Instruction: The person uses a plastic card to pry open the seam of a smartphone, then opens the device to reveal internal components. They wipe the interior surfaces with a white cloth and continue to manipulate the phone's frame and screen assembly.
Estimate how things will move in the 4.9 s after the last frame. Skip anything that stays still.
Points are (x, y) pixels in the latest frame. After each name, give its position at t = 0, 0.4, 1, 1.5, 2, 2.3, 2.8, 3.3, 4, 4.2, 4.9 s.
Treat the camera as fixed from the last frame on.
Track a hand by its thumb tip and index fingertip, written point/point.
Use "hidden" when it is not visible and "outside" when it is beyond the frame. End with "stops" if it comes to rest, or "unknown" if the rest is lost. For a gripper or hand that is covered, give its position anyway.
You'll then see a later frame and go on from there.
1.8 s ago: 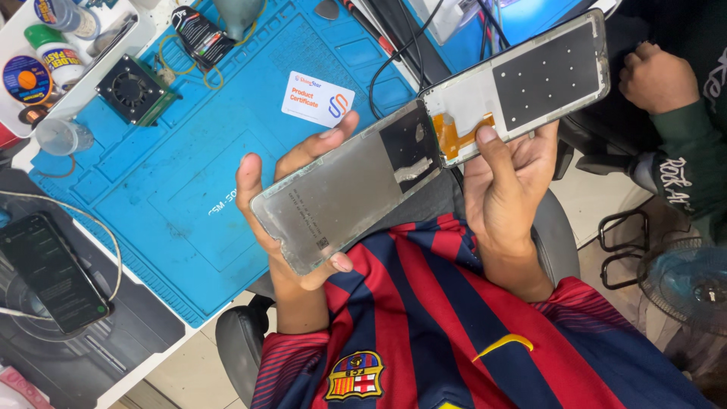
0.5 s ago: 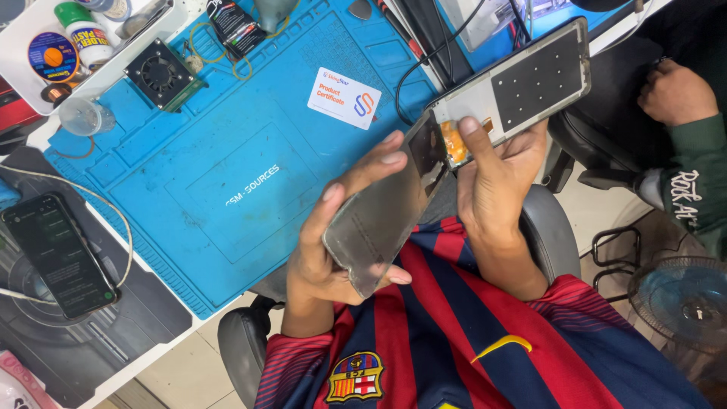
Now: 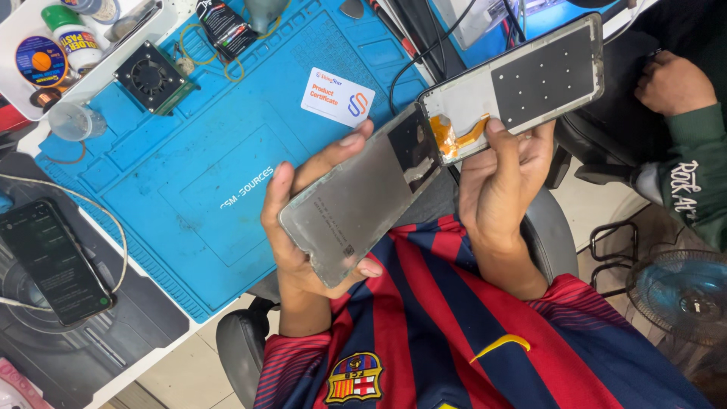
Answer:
phone body frame with orange flex cable: (513, 89) (512, 89) (509, 87) (503, 86) (504, 87) (502, 88) (501, 83) (470, 85) (315, 140) (322, 157) (326, 158)
silver-backed phone screen panel: (361, 194) (357, 194) (349, 192) (341, 196) (349, 198) (355, 200) (351, 196) (276, 222) (223, 265) (223, 258) (239, 230)
left hand: (385, 272)/(283, 170) (378, 276)/(276, 168) (369, 270)/(259, 160) (362, 272)/(248, 162) (379, 277)/(265, 169) (387, 277)/(276, 171) (385, 268)/(272, 163) (277, 298)/(170, 197) (259, 295)/(161, 267) (256, 287)/(164, 259) (250, 268)/(186, 231)
right hand: (493, 124)/(522, 90) (455, 141)/(520, 94) (475, 155)/(525, 95) (470, 143)/(522, 93) (469, 137)/(521, 94) (465, 134)/(519, 93) (457, 142)/(520, 87) (450, 155)/(488, 82) (335, 164)/(334, 118) (340, 184)/(342, 138) (368, 169)/(353, 165)

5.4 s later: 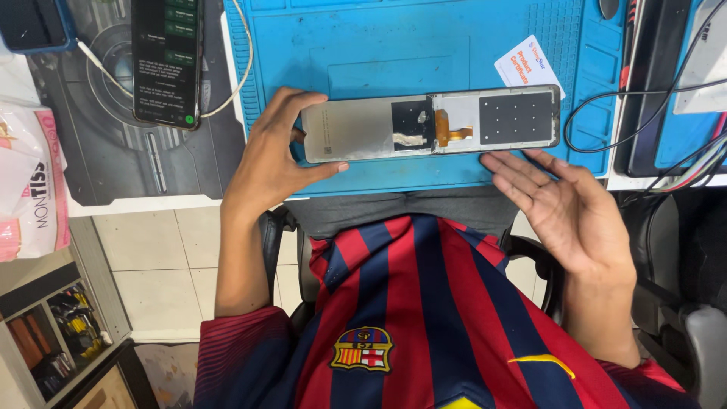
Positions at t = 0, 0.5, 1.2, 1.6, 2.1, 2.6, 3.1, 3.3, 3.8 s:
phone body frame with orange flex cable: (495, 119) (503, 109) (508, 87) (508, 95) (499, 109) (474, 133) (475, 103) (474, 93) (466, 98)
silver-backed phone screen panel: (367, 127) (376, 135) (469, 118) (466, 119) (473, 127) (465, 147) (476, 114) stops
left hand: (345, 168)/(325, 99) (370, 167)/(339, 96) (488, 159)/(464, 61) (493, 151)/(463, 59) (507, 156)/(451, 89) (482, 182)/(426, 144) (436, 166)/(484, 69) (437, 156)/(500, 10) (448, 156)/outside
right hand: (555, 161)/(518, 147) (557, 126)/(539, 125) (502, 142)/(518, 129) (508, 146)/(545, 121) (493, 151)/(521, 139) (496, 157)/(514, 149) (507, 99)/(517, 88) (501, 81)/(509, 76) (492, 83)/(507, 55)

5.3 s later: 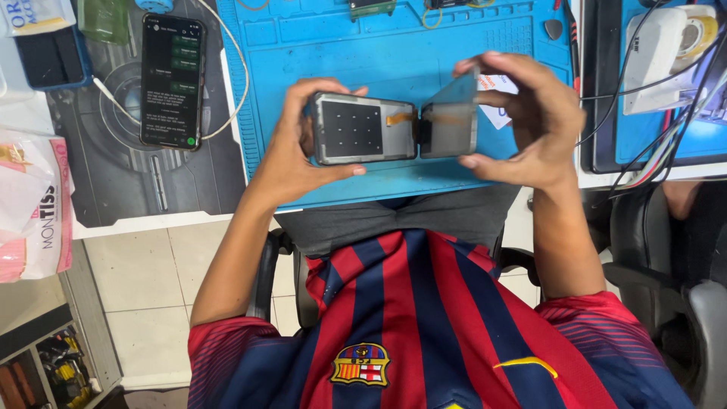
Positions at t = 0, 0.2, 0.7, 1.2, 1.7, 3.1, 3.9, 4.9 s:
phone body frame with orange flex cable: (363, 130) (354, 133) (352, 139) (356, 143) (354, 142) (363, 147) (313, 139) (322, 146)
silver-backed phone screen panel: (450, 119) (465, 111) (476, 116) (479, 119) (475, 124) (474, 128) (471, 132) (468, 132)
white Product Certificate card: (495, 98) (495, 98) (495, 98) (495, 98) (495, 98) (497, 85) (439, 47) (439, 47)
left hand: (367, 171)/(334, 87) (346, 173)/(303, 73) (335, 178)/(327, 115) (339, 184)/(331, 118) (337, 187)/(327, 120) (469, 94)/(538, 32) (420, 173)/(421, 77) (428, 170)/(436, 81)
right hand: (458, 154)/(490, 52) (487, 148)/(523, 48) (518, 150)/(546, 50) (536, 148)/(565, 49) (518, 161)/(525, 68) (510, 163)/(522, 78) (513, 161)/(524, 73) (484, 167)/(491, 82)

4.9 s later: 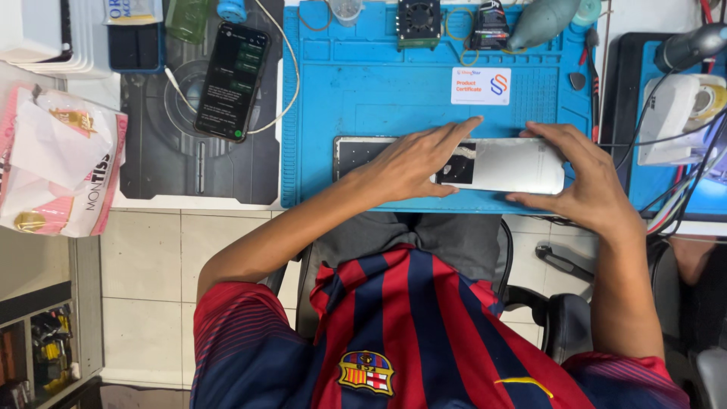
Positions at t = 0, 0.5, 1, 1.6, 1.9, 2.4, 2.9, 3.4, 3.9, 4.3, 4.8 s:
phone body frame with orange flex cable: (363, 157) (351, 149) (384, 178) stops
silver-backed phone screen panel: (500, 165) (496, 169) (495, 176) (497, 155) (482, 209) (488, 224) (502, 188) (502, 181) (500, 183) (500, 180) (492, 178)
flat black box with gold emblem: hidden hidden hidden hidden hidden hidden hidden (220, 292) (388, 211) (528, 143) (495, 153)
left hand: (454, 194)/(476, 115) (446, 185)/(452, 99) unknown
right hand: (510, 198)/(528, 124) (510, 190)/(528, 130) (510, 197)/(528, 143) (509, 186)/(530, 122) (504, 233)/(505, 168) (510, 247)/(511, 180) (517, 215)/(534, 151) (512, 209)/(531, 146) (510, 211)/(530, 148) (510, 209)/(527, 146) (506, 209)/(518, 146)

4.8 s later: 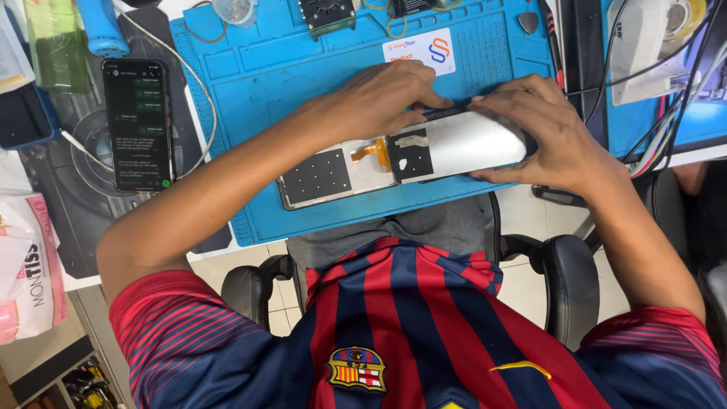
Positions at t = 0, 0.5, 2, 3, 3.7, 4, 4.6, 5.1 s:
phone body frame with orange flex cable: (336, 173) (336, 173) (323, 178) (319, 183) (320, 180) (319, 179) (327, 177) (328, 178)
silver-backed phone screen panel: (458, 144) (455, 146) (431, 151) (435, 151) stops
flat black box with gold emblem: (460, 110) (456, 113) (440, 122) stops
left hand: (422, 123)/(449, 107) (417, 130)/(435, 90) (332, 212)/(323, 124) (378, 213)/(387, 147) (398, 199)/(405, 148) (391, 201)/(389, 147) (365, 201)/(356, 146) (366, 205)/(350, 139)
right hand: (481, 174)/(476, 103) (480, 175)/(473, 103) (453, 177)/(448, 112) (463, 175)/(450, 110) (464, 177)/(459, 110) stops

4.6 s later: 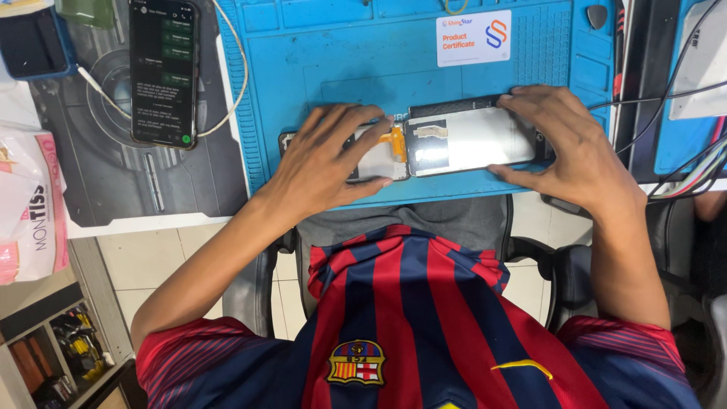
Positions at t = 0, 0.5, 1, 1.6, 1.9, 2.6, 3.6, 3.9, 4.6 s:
phone body frame with orange flex cable: (350, 156) (350, 156) (350, 156) (349, 154) (338, 157) (328, 157) stops
silver-backed phone screen panel: (473, 141) (471, 142) (473, 143) (474, 140) (468, 140) (461, 139) (453, 135) stops
left hand: (385, 185)/(384, 125) (384, 189)/(378, 116) (381, 192)/(390, 140) (382, 195)/(395, 136) (404, 189)/(414, 120) (413, 185)/(413, 97) (411, 183)/(406, 91) stops
right hand: (497, 167)/(504, 100) (495, 171)/(502, 99) (497, 173)/(504, 98) (494, 171)/(506, 96) (440, 194)/(442, 129) (431, 137)/(428, 126) (427, 135)/(424, 115) stops

